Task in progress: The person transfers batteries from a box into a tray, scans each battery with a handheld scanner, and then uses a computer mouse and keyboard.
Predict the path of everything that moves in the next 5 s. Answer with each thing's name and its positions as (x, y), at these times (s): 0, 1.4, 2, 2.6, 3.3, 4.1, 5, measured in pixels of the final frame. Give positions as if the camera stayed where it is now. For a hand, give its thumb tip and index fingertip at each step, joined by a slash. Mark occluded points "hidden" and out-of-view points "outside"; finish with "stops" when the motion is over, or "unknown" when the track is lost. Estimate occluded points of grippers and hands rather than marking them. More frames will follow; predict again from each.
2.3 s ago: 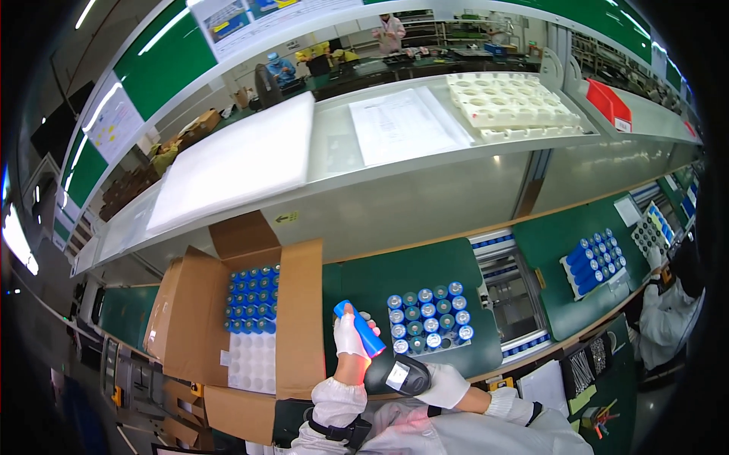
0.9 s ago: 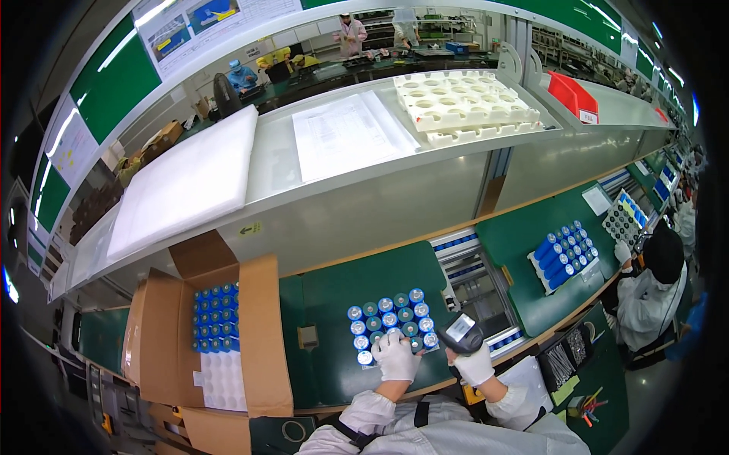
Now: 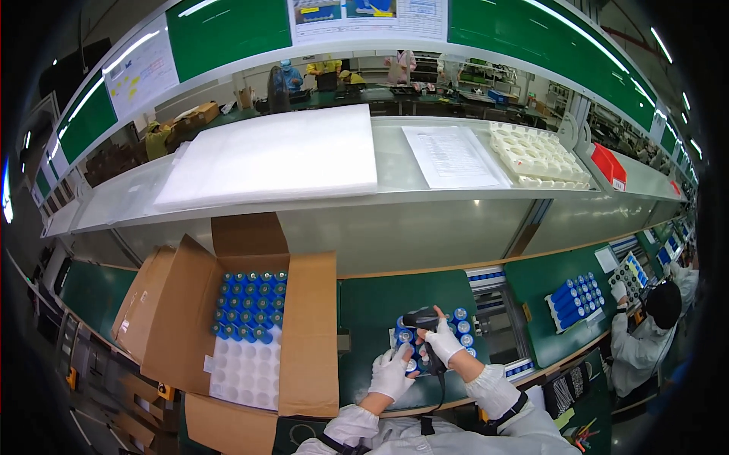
black handheld barcode scanner: (426, 325) (452, 354) (462, 334) (465, 349) (491, 318) (492, 336) (488, 356)
left hand: (416, 374)/(410, 351) (420, 363)/(425, 346) (440, 367)/(439, 345) (424, 348)/(431, 335) (462, 366)/(466, 340) (461, 362)/(463, 339) (448, 345)/(457, 333)
right hand: (419, 334)/(437, 309) (443, 366)/(453, 342) (453, 338)/(460, 316) (456, 357)/(461, 336) (479, 324)/(488, 304) (480, 342)/(485, 324) (481, 367)/(487, 344)

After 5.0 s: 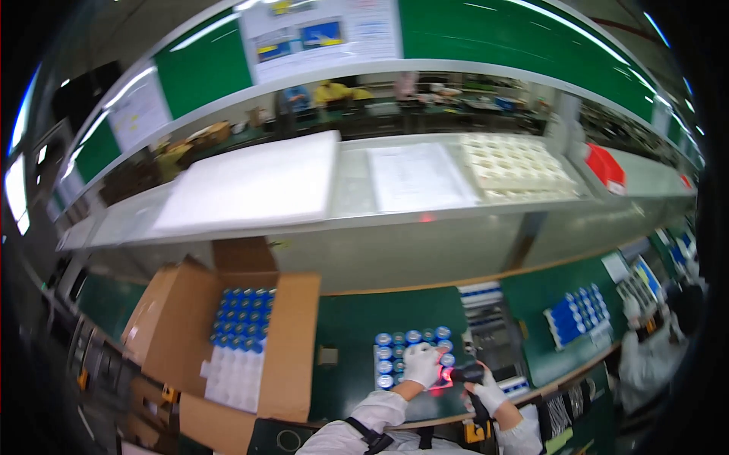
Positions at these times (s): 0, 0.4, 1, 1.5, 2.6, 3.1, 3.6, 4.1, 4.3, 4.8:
black handheld barcode scanner: (470, 378) (478, 368) (338, 434) (275, 434) (251, 446) stops
left hand: (435, 363)/(445, 351) (420, 375)/(423, 359) outside outside outside outside stops
right hand: (466, 388)/(477, 364) (473, 381)/(477, 357) (355, 441)/(336, 417) (288, 441)/(280, 421) outside outside stops

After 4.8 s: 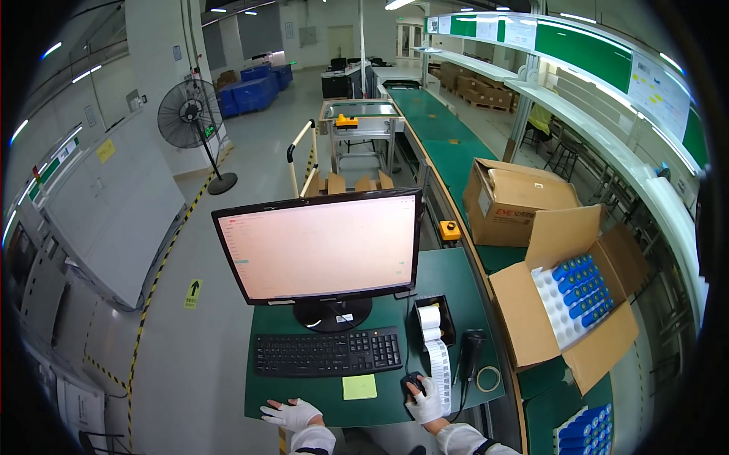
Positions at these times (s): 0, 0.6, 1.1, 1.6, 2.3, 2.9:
left hand: (288, 403)/(270, 404) (288, 403)/(268, 406) (274, 380)/(249, 376) (277, 375)/(260, 366) (287, 378)/(272, 365) (303, 382)/(288, 367)

